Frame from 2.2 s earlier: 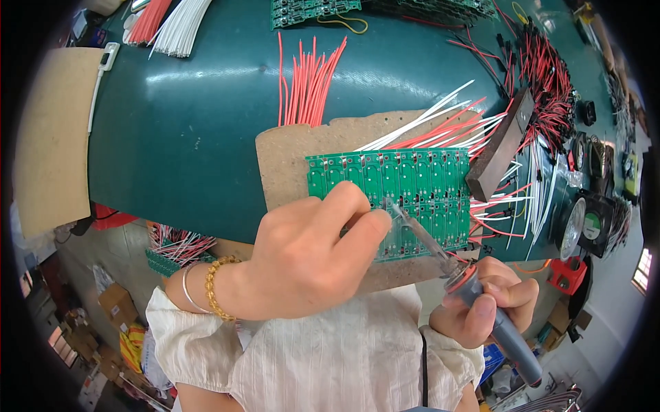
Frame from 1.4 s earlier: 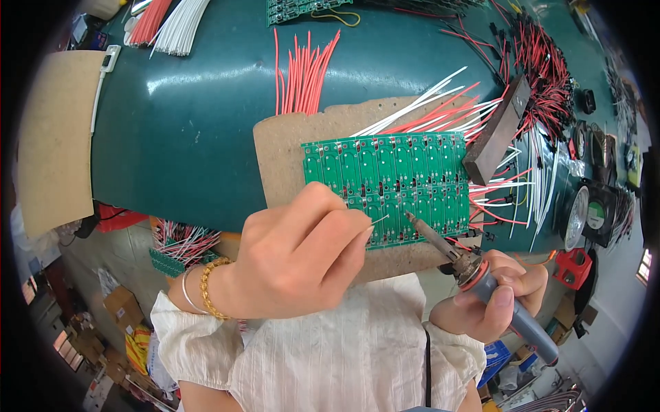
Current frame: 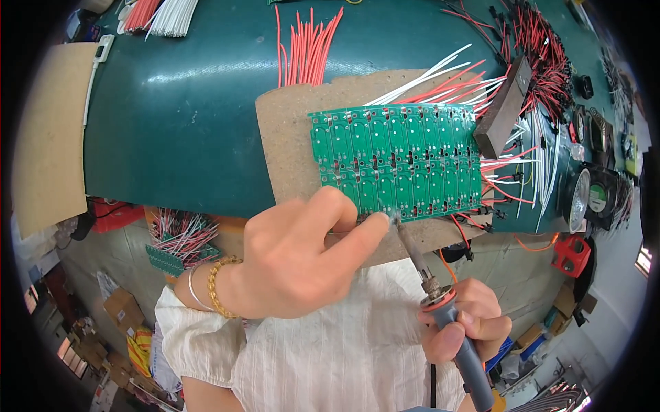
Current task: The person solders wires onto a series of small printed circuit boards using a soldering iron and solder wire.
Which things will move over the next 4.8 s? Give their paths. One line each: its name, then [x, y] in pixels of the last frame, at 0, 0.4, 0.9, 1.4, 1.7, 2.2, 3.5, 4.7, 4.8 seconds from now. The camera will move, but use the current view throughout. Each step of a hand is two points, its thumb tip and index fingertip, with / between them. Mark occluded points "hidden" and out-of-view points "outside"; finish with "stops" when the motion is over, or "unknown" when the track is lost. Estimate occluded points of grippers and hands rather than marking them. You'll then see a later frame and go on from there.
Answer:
soldering iron with gray handle: [442, 305] [464, 285] [480, 271] [473, 260] [446, 260] [476, 228] [478, 201] [466, 201] [482, 216]
thin solder wire: [390, 219] [373, 200] [378, 183] [379, 176] [375, 163] [369, 139] hidden hidden hidden
left hand: [349, 231]/[366, 225] [349, 207]/[354, 199] [349, 195]/[362, 180] [351, 188]/[362, 171] [346, 189]/[365, 175] [337, 151]/[347, 139] [337, 149]/[346, 133] [337, 156]/[344, 143] [320, 174]/[330, 158]
right hand: [440, 323]/[472, 316] [485, 306]/[494, 296] [496, 288]/[509, 276] [491, 279]/[512, 265] [446, 284]/[483, 275] [507, 246]/[511, 246] [507, 204]/[519, 210] [489, 198]/[504, 203] [515, 210]/[520, 212]

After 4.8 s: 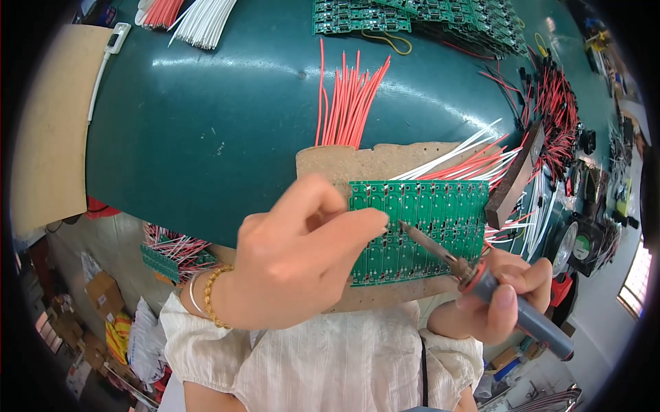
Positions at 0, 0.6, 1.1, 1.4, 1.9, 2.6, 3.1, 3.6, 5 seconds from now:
soldering iron with gray handle: [480, 280] [443, 309] [452, 316] [456, 307] [457, 309] [453, 343] [428, 343] [419, 343] [423, 359]
thin solder wire: hidden [392, 235] [384, 245] [393, 241] [390, 258] [384, 281] [386, 275] [372, 273] [346, 278]
left hand: [349, 229]/[364, 221] [368, 237]/[378, 231] [362, 249]/[371, 244] [372, 247]/[380, 244] [372, 246]/[383, 244] [364, 280]/[370, 281] [354, 277]/[365, 276] [345, 272]/[354, 271] [332, 278]/[337, 276]
right hand: [507, 282]/[510, 278] [452, 329]/[470, 319] [464, 333]/[479, 321] [460, 319]/[484, 311] [462, 318]/[484, 311] [466, 357]/[475, 346] [430, 363]/[452, 351] [422, 361]/[446, 350] [421, 371]/[448, 363]

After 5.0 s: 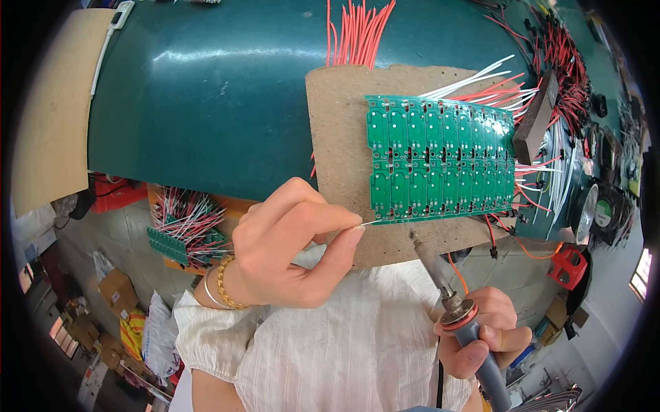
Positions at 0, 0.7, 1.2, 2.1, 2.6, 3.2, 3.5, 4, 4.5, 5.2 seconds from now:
soldering iron with gray handle: [463, 323] [447, 318] [463, 285] [494, 269] [492, 262] [467, 260] [461, 259] [431, 271] [454, 266] [476, 210]
thin solder wire: [368, 222] [353, 221] [371, 189] [390, 181] [393, 166] [358, 162] [371, 167] [380, 168] [383, 179] [368, 124]
left hand: [351, 226]/[357, 217] [334, 225]/[342, 216] [349, 198]/[348, 189] [367, 194]/[376, 176] [366, 175]/[380, 156] [346, 171]/[344, 161] [353, 175]/[352, 165] [352, 180]/[358, 168] [351, 185]/[361, 175] [347, 138]/[345, 123]
right hand: [462, 338]/[491, 327] [457, 340]/[482, 324] [468, 312]/[496, 298] [516, 288]/[527, 278] [511, 275]/[522, 269] [466, 289]/[505, 277] [467, 283]/[501, 271] [410, 300]/[464, 291] [445, 288]/[493, 279] [471, 232]/[512, 219]

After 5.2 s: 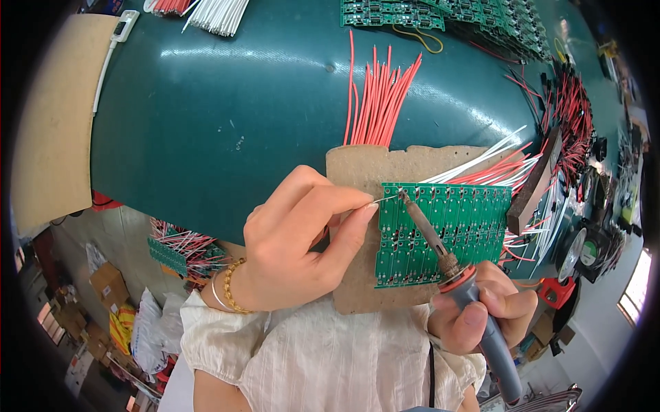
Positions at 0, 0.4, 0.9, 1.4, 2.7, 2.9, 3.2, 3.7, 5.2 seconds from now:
soldering iron with gray handle: [462, 285] [467, 281] [480, 276] [478, 275] [472, 273] [511, 297] [587, 232] [555, 170] [565, 213]
thin solder wire: [381, 200] [391, 203] [402, 195] [407, 197] [374, 209] [375, 212] [452, 287] [452, 262] hidden
dark metal bar weight: [536, 180] [536, 180] [536, 180] [536, 180] [536, 180] [536, 180] [536, 180] [521, 194] [519, 99]
left hand: [360, 208]/[361, 200] [362, 208]/[373, 199] [378, 201]/[387, 194] [380, 204]/[389, 197] [357, 212]/[357, 209] [356, 222]/[356, 218] [417, 285]/[435, 285] [430, 263]/[442, 260] [439, 283]/[453, 268]
right hand: [454, 305]/[491, 293] [474, 296]/[496, 284] [495, 290]/[516, 283] [476, 291]/[508, 280] [466, 288]/[499, 277] [503, 316]/[528, 292] [553, 246]/[569, 228] [528, 206]/[544, 195] [525, 218]/[544, 230]

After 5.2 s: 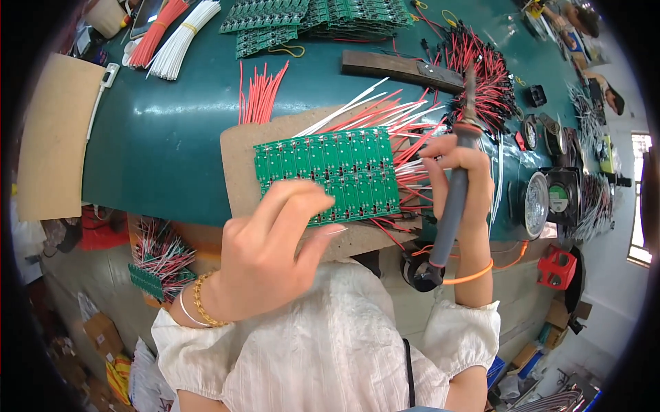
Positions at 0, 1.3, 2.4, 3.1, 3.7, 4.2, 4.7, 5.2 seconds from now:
soldering iron with gray handle: [466, 137] [464, 144] [461, 142] [436, 144] [453, 149] [445, 146] [431, 145] [433, 144]
white wire pair with black connector: [409, 164] [421, 176] [422, 174] [417, 165] hidden hidden hidden hidden
left hand: [329, 229]/[322, 200] [344, 243]/[348, 163] [336, 239]/[343, 163] [340, 237]/[347, 162] stops
right hand: [428, 162]/[444, 159] [435, 172]/[446, 165] [429, 172]/[443, 164] [406, 187]/[407, 167] [410, 186]/[417, 172] [409, 188]/[414, 172] [411, 198]/[407, 172] [407, 200]/[403, 170]

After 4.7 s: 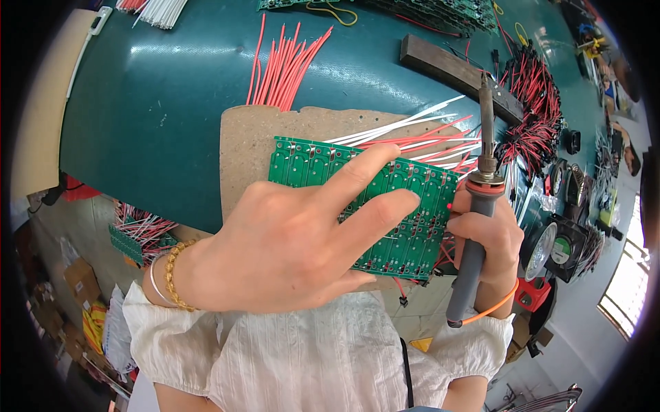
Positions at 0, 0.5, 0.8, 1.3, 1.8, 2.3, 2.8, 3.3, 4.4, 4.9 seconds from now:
soldering iron with gray handle: [484, 193] [486, 193] [489, 198] [485, 192] [481, 189] [494, 188] [500, 188] [500, 187] [499, 177] [498, 177]
left hand: [357, 267]/[393, 198] [357, 269]/[389, 199] [360, 268]/[390, 201] [358, 268]/[389, 200] [362, 266]/[390, 202] [364, 266]/[386, 203] [360, 265]/[384, 204] [357, 264]/[384, 204] [342, 270]/[384, 202] [345, 249]/[362, 216]
right hand: [442, 240]/[451, 218] [436, 240]/[448, 215] [438, 238]/[450, 218] [437, 227]/[450, 215] [437, 237]/[447, 211] [437, 230]/[459, 213] [442, 218]/[468, 212] [440, 216]/[475, 217] [443, 205]/[483, 208] [444, 203]/[481, 204]

